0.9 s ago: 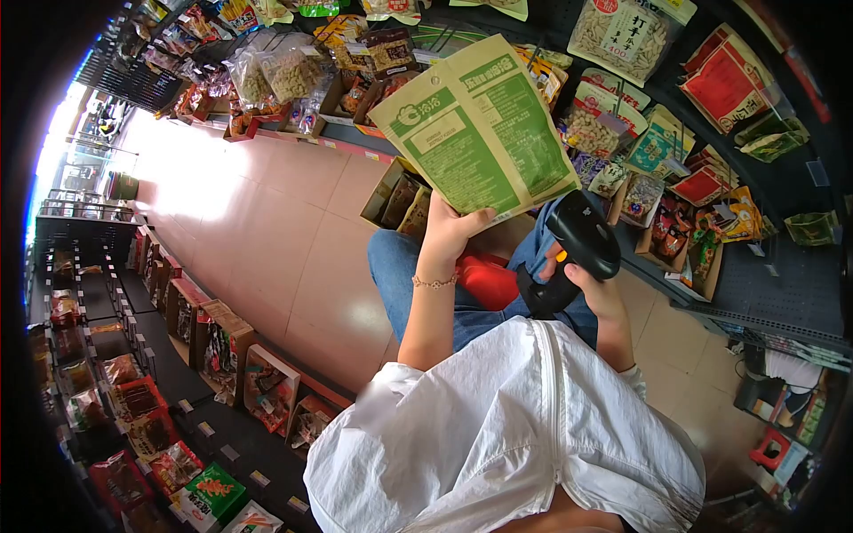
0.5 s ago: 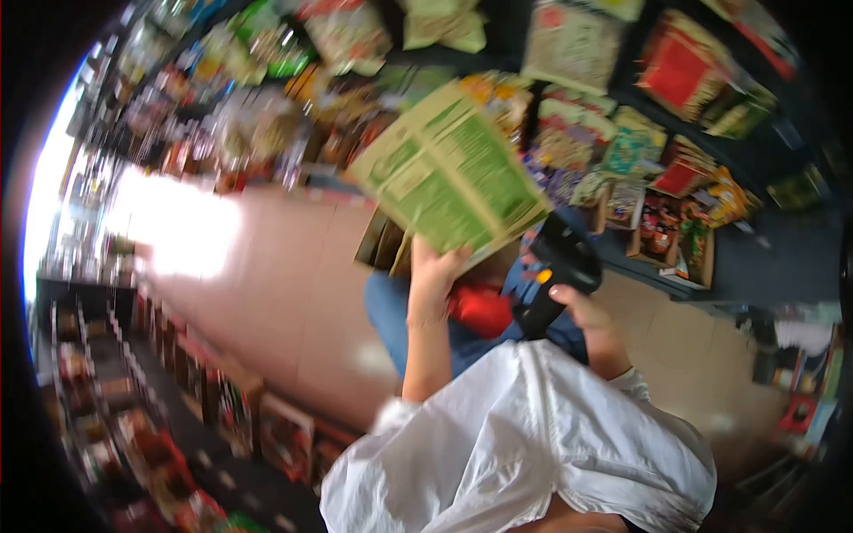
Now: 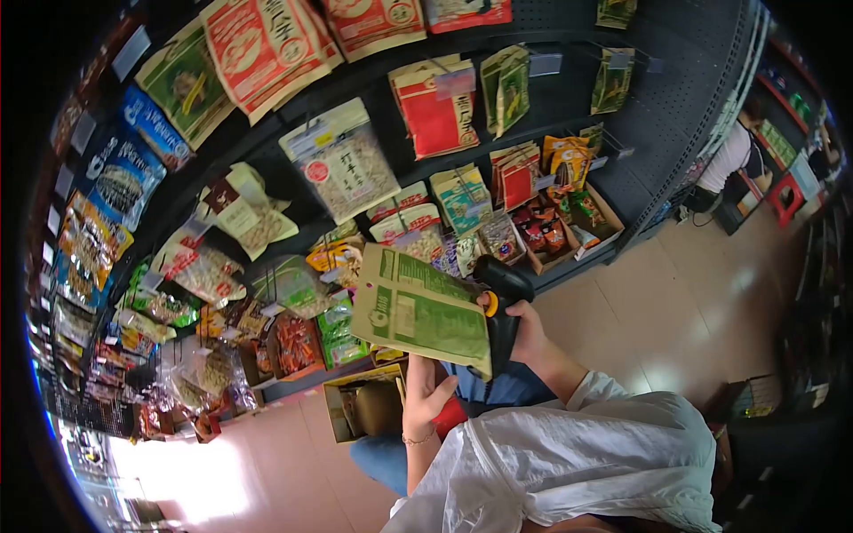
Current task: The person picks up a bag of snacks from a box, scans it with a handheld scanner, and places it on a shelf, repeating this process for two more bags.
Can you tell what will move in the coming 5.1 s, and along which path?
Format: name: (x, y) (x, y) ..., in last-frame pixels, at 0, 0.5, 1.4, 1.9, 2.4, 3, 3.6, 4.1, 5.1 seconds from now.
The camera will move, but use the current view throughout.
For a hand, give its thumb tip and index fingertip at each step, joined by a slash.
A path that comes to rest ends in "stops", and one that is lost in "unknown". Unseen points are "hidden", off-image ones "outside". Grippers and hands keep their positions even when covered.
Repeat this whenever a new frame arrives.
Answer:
green sunflower seed bag: (424, 309) (492, 305) (554, 119) (544, 106) (518, 97) (512, 101) stops
black handheld barcode scanner: (503, 304) (514, 301) (605, 255) (605, 253) (613, 255) (554, 283) (472, 343) (446, 350) (406, 328)
left hand: (458, 372)/(428, 329) (472, 311)/(466, 274) (538, 124)/(527, 113) (527, 111)/(520, 105) (508, 135)/(489, 131) (464, 326)/(457, 325) (431, 397)/(426, 395) (412, 401)/(410, 399) (373, 393)/(368, 391)
right hand: (510, 310)/(480, 301) (533, 310)/(499, 295) (613, 254)/(597, 247) (613, 255)/(597, 246) (621, 256)/(605, 249) (568, 276)/(547, 276) (480, 328)/(464, 334) (452, 335)/(438, 342) (406, 318)/(403, 326)

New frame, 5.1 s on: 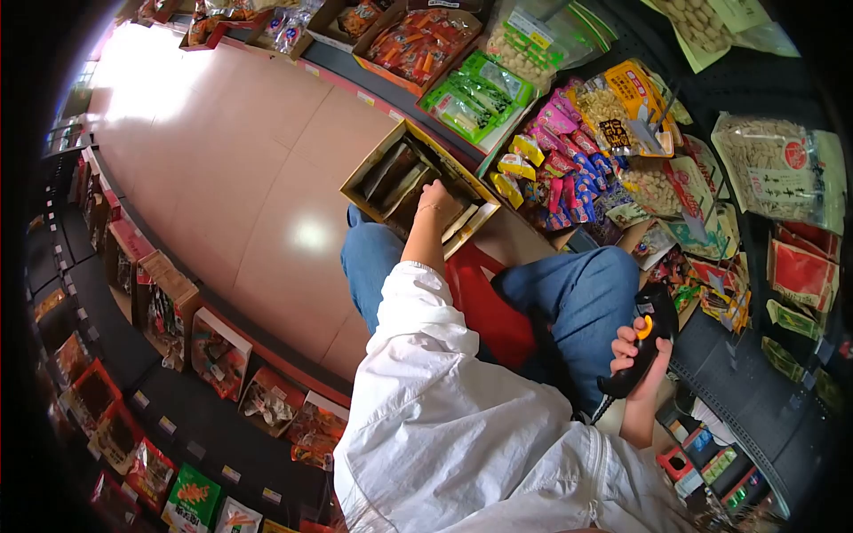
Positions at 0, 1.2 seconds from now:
black handheld barcode scanner: (648, 336) (655, 315)
left hand: (446, 198)/(440, 184) (451, 180)/(438, 174)
right hand: (663, 340)/(646, 326) (670, 320)/(651, 306)

